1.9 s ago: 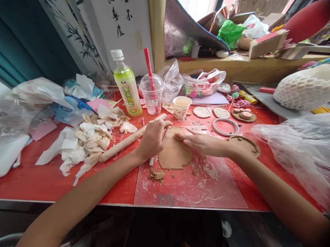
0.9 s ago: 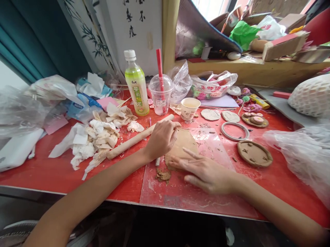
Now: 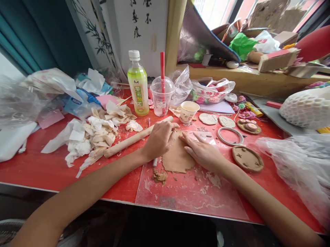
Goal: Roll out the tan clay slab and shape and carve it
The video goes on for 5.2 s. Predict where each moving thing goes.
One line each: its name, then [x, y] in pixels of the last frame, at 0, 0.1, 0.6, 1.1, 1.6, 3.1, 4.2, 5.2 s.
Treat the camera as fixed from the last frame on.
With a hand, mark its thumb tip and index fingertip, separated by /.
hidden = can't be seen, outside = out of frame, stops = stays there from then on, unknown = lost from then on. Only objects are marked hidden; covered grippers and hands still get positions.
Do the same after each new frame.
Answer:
small tan clay roll: hidden hidden hidden hidden hidden [194, 129] [185, 136] [184, 136]
left hand: [174, 133]/[178, 129] [174, 133]/[178, 129] [174, 133]/[178, 129] [175, 133]/[179, 129] [175, 133]/[179, 130] [177, 133]/[180, 129] [179, 139]/[183, 130] [181, 140]/[183, 137]
right hand: [183, 152]/[177, 138] [179, 158]/[172, 141] [174, 167]/[163, 153] [197, 164]/[184, 150] [202, 161]/[185, 153] [201, 126]/[191, 132] [189, 135]/[186, 148] [189, 137]/[189, 147]

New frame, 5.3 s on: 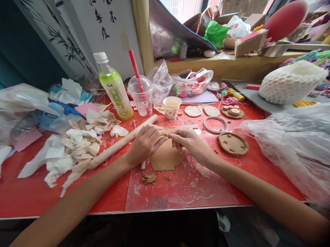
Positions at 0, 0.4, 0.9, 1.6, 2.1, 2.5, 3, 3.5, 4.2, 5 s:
small tan clay roll: [167, 133] [169, 132] [170, 133] [172, 134] [173, 133] [173, 136] [173, 138] [174, 136] [176, 136] [170, 142]
right hand: [171, 134]/[173, 143] [173, 129]/[174, 140] [175, 128]/[167, 138] [176, 127]/[167, 136] [178, 126]/[169, 135] [201, 123]/[192, 125] [181, 146]/[174, 138] [181, 144]/[175, 136] [184, 141]/[178, 131] [178, 152]/[172, 138]

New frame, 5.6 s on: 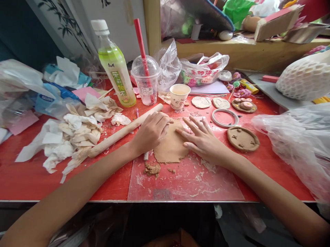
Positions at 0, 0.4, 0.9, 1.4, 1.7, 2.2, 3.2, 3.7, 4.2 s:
left hand: [168, 126]/[172, 124] [168, 126]/[172, 124] [171, 129]/[173, 126] [170, 132]/[176, 133] [168, 131]/[176, 132] [168, 129]/[175, 121] [168, 124]/[174, 118] [171, 125]/[175, 120] [176, 138]/[175, 134]
right hand: [183, 145]/[176, 131] [183, 145]/[177, 129] [186, 141]/[177, 127] [187, 137]/[181, 124] [192, 132]/[189, 111] [201, 113]/[184, 109] [195, 107]/[177, 112] [192, 107]/[180, 115] [197, 108]/[177, 114]

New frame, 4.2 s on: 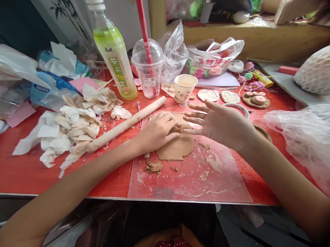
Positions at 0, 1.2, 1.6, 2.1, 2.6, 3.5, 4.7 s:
small tan clay roll: [180, 130] [180, 122] [179, 121] [180, 122] hidden hidden [210, 115]
left hand: [180, 134]/[179, 130] [180, 126]/[180, 130] [179, 125]/[181, 128] [179, 126]/[182, 132] [181, 125]/[182, 131] [180, 121]/[180, 131] [181, 125]/[179, 132]
right hand: [206, 100]/[182, 108] [184, 130]/[179, 122] [184, 132]/[177, 124] [184, 129]/[178, 122] [184, 128]/[180, 126] [221, 118]/[217, 113] [215, 119]/[210, 117]

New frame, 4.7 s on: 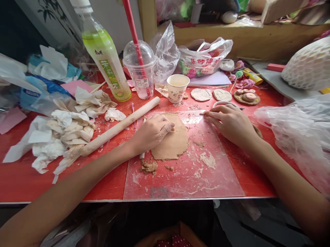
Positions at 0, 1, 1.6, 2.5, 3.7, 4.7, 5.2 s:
right hand: [208, 117]/[203, 116] [215, 119]/[206, 115] [212, 118]/[205, 115] [213, 118]/[207, 117] [212, 119]/[202, 118] [215, 118]/[203, 113] [213, 115]/[204, 109]

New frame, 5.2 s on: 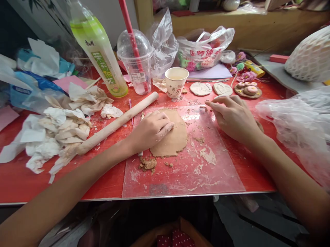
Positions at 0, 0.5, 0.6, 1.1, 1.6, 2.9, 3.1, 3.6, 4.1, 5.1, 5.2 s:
right hand: [213, 110]/[204, 104] [210, 111]/[204, 105] [211, 111]/[203, 105] [208, 112]/[201, 107] [208, 112]/[202, 109] [204, 115]/[199, 108] [206, 113]/[201, 108] [214, 111]/[206, 104] [216, 119]/[208, 114] [204, 120]/[199, 108] [205, 118]/[198, 108]

